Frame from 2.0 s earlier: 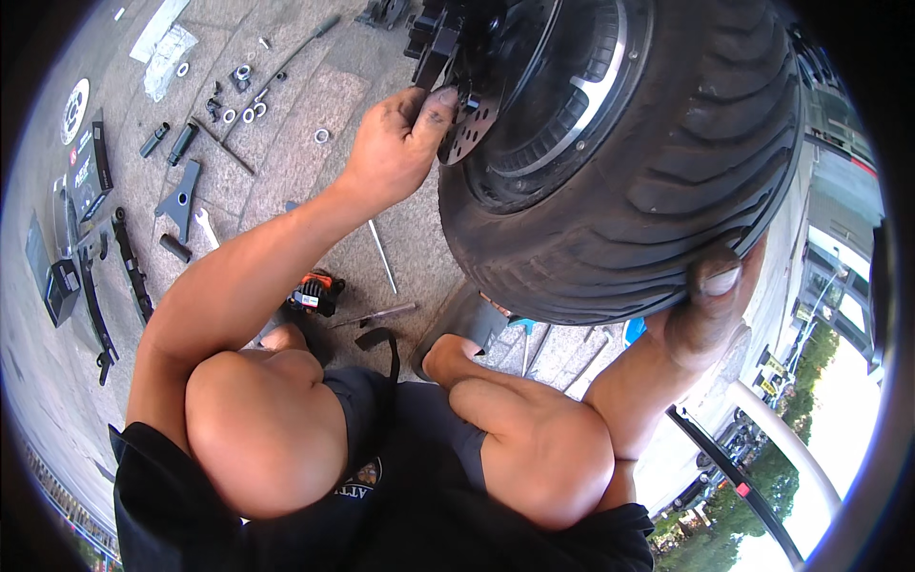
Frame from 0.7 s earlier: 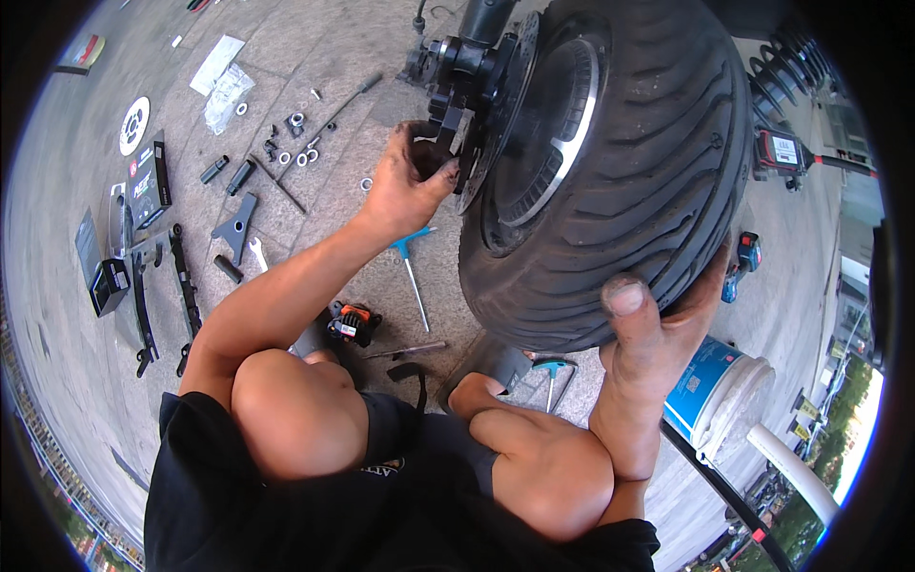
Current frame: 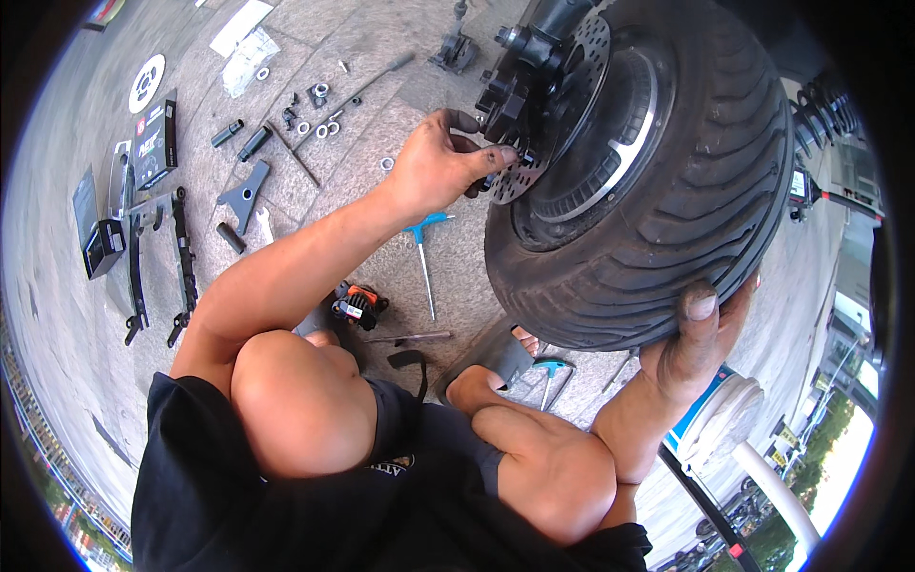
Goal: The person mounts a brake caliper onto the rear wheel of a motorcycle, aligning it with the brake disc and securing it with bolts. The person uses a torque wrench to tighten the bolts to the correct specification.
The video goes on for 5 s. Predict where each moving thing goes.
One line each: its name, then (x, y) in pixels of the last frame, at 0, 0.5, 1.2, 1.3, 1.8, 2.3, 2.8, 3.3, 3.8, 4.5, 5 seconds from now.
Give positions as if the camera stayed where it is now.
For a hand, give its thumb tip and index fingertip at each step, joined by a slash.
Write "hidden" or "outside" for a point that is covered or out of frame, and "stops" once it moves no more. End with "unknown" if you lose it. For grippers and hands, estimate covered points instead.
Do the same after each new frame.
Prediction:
black wheel with tire and brake disc: (636, 160) (632, 161) (646, 175) (646, 175) (650, 183) (624, 167) (636, 175) (647, 184) (644, 167) (665, 196) (652, 202)
black caliper mounting bracket: (503, 129) (511, 132) (497, 125) (495, 125) (490, 124) (516, 150) (540, 158) (542, 164) (519, 149) (499, 133) (494, 131)
left hand: (510, 153)/(481, 143) (509, 162)/(493, 166) (505, 163)/(492, 167) (506, 164)/(493, 164) (506, 162)/(491, 164) (503, 179)/(504, 169) (513, 194)/(512, 186) (516, 199)/(512, 196) (497, 180)/(494, 181) (517, 152)/(502, 160) (525, 147)/(515, 159)
right hand: (697, 294)/(733, 219) (695, 298)/(733, 219) (688, 299)/(732, 222) (685, 303)/(728, 221) (690, 300)/(733, 218) (707, 305)/(738, 223) (752, 303)/(750, 242) (763, 309)/(753, 250) (692, 305)/(748, 249) (673, 327)/(731, 234) (681, 311)/(742, 223)

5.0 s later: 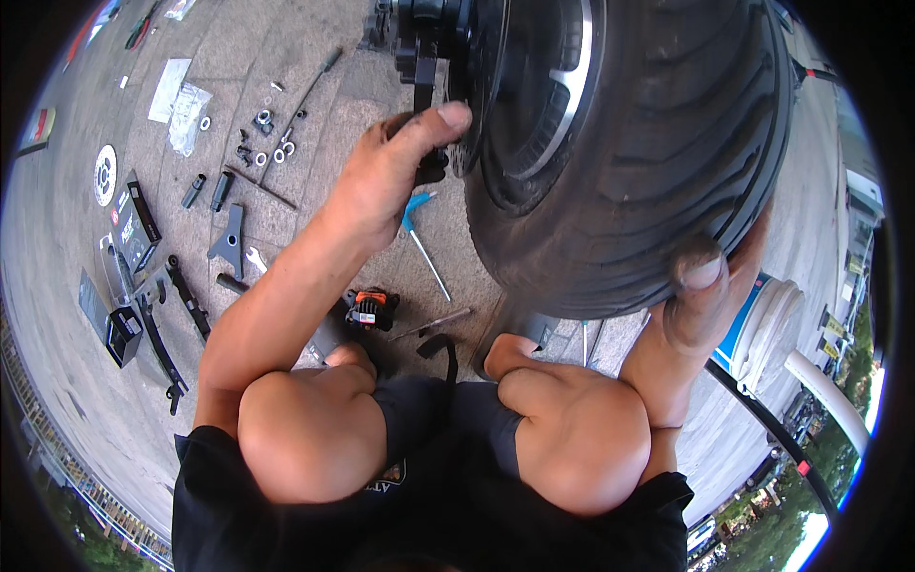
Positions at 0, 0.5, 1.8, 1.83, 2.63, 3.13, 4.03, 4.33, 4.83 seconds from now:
black wheel with tire and brake disc: (622, 129) (614, 168) (594, 104) (594, 103) (605, 111) (616, 112) (614, 98) (616, 106) (610, 98)
black caliper mounting bracket: (426, 103) (429, 130) (440, 108) (440, 108) (432, 121) (432, 114) stops
left hand: (460, 109)/(464, 122) (453, 107)/(458, 116) (483, 117)/(477, 122) (483, 117)/(477, 122) (478, 79)/(473, 130) (474, 85)/(470, 119) (471, 97)/(461, 131) (476, 87)/(470, 126) (482, 100)/(472, 124)
right hand: (684, 269)/(739, 125) (697, 236)/(733, 122) (711, 246)/(737, 146) (710, 247)/(737, 145) (702, 250)/(733, 149) (700, 270)/(729, 132) (700, 267)/(732, 141) (704, 265)/(739, 135) (702, 253)/(738, 134)

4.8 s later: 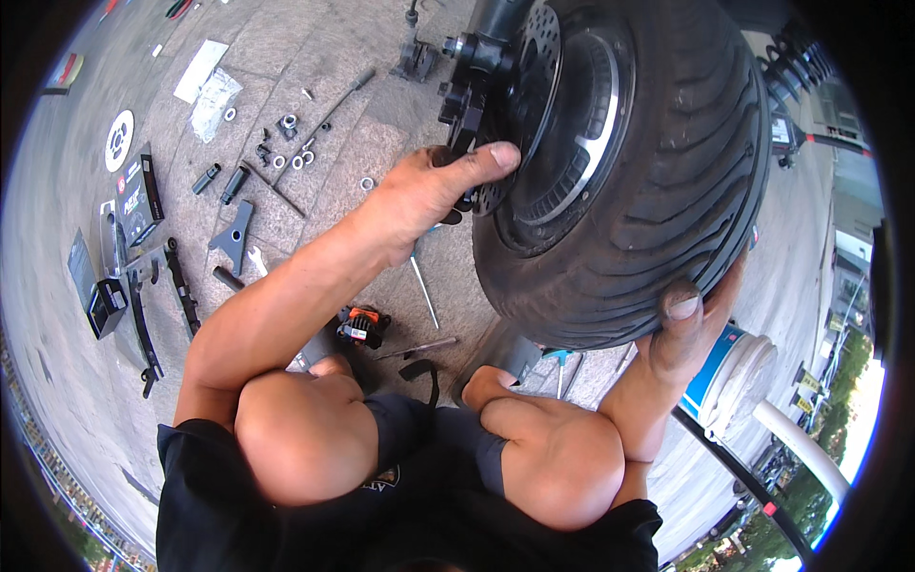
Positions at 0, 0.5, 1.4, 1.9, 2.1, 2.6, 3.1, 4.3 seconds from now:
black wheel with tire and brake disc: (619, 164) (608, 153) (605, 155) (621, 161) (628, 168) (625, 177) (622, 177) (625, 189)
black caliper mounting bracket: (462, 147) (472, 158) (494, 134) (502, 159) (507, 167) (509, 183) (509, 180) (508, 206)
left hand: (513, 150)/(493, 167) (523, 112)/(504, 162) (533, 139)/(534, 164) (544, 173)/(545, 184) (544, 182)/(541, 197) (548, 194)/(556, 209) (521, 206)/(522, 208) (517, 193)/(509, 199)
right hand: (678, 295)/(723, 201) (675, 187)/(726, 149) (681, 200)/(731, 147) (694, 242)/(737, 170) (698, 255)/(740, 174) (692, 275)/(742, 180) (697, 281)/(742, 185) (728, 273)/(754, 184)

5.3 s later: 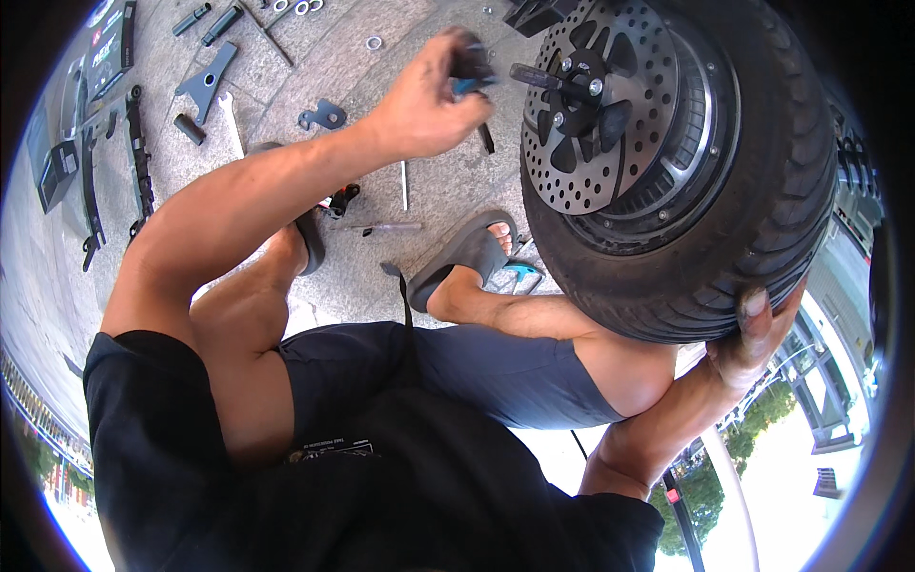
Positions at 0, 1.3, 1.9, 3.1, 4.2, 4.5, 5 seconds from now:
black wheel with tire and brake disc: (675, 150) (675, 147) (676, 148) (670, 179) (642, 155) (656, 154) (652, 144)
black caliper mounting bracket: (473, 74) (504, 97) (549, 102) (545, 68) (518, 37) (517, 31) (516, 26)
left hand: (490, 95)/(491, 59) (551, 82)/(545, 94) (576, 89)/(556, 100) (565, 65)/(576, 60) (514, 46)/(510, 43) (525, 48)/(518, 35) (521, 51)/(518, 37)
right hand: (755, 285)/(785, 218) (749, 305)/(787, 230) (748, 301)/(784, 219) (758, 265)/(787, 195) (825, 230)/(816, 171) (801, 212)/(828, 188) (842, 217)/(826, 167)

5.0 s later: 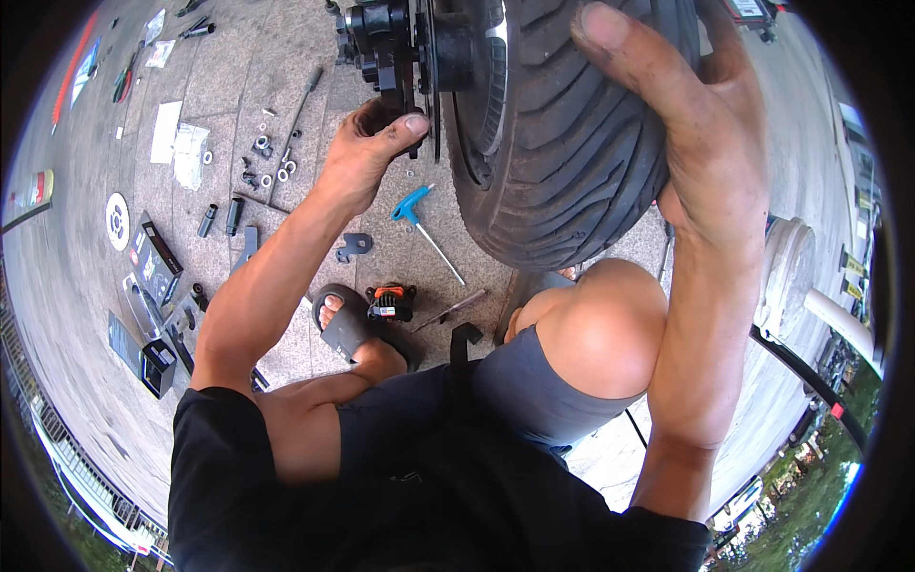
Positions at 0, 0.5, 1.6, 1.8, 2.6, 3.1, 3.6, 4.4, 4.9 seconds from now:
black wheel with tire and brake disc: (565, 103) (562, 109) (605, 94) (602, 73) (640, 87) (642, 90) (559, 62) stops
black caliper mounting bracket: (407, 103) (408, 100) (423, 105) (442, 113) (482, 106) (476, 105) (452, 114) (475, 121) (463, 122)
left hand: (421, 120)/(420, 107) (420, 120)/(425, 107) (446, 128)/(441, 103) (453, 137)/(438, 100) (483, 157)/(453, 104) (479, 150)/(456, 111) (418, 107)/(454, 131) (444, 133)/(467, 120) (447, 130)/(467, 113)
right hand: outside (655, 110)/outside (648, 139)/(721, 60) (688, 141)/(778, 104) (686, 197)/(783, 153) (691, 205)/(776, 155) (483, 241)/(512, 236) (470, 165)/(484, 166) (455, 174)/(427, 154)

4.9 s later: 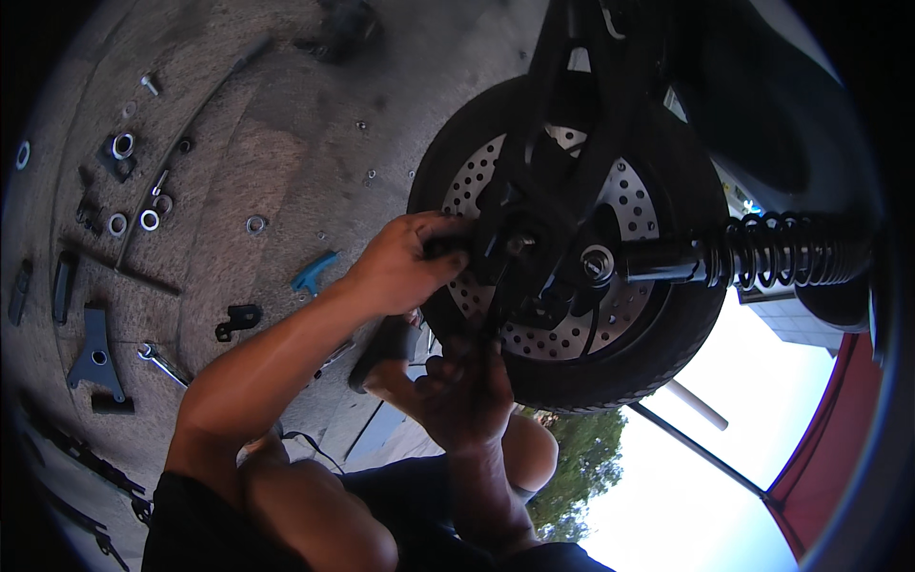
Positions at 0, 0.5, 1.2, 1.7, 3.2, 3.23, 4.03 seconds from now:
black caliper mounting bracket: (503, 286) (505, 287) (452, 237) (428, 214) (508, 244) stops
left hand: (458, 261)/(471, 239) (461, 276)/(468, 256) (453, 248)/(453, 226) (425, 193)/(435, 177) (540, 143)/(541, 159) (540, 144)/(540, 160) (540, 146)/(530, 143)
right hand: (506, 350)/(478, 319) (392, 342)/(358, 335) (362, 346)/(357, 336) (366, 348)/(364, 335) (484, 313)/(449, 260) (488, 316)/(455, 264) (522, 355)/(498, 320)

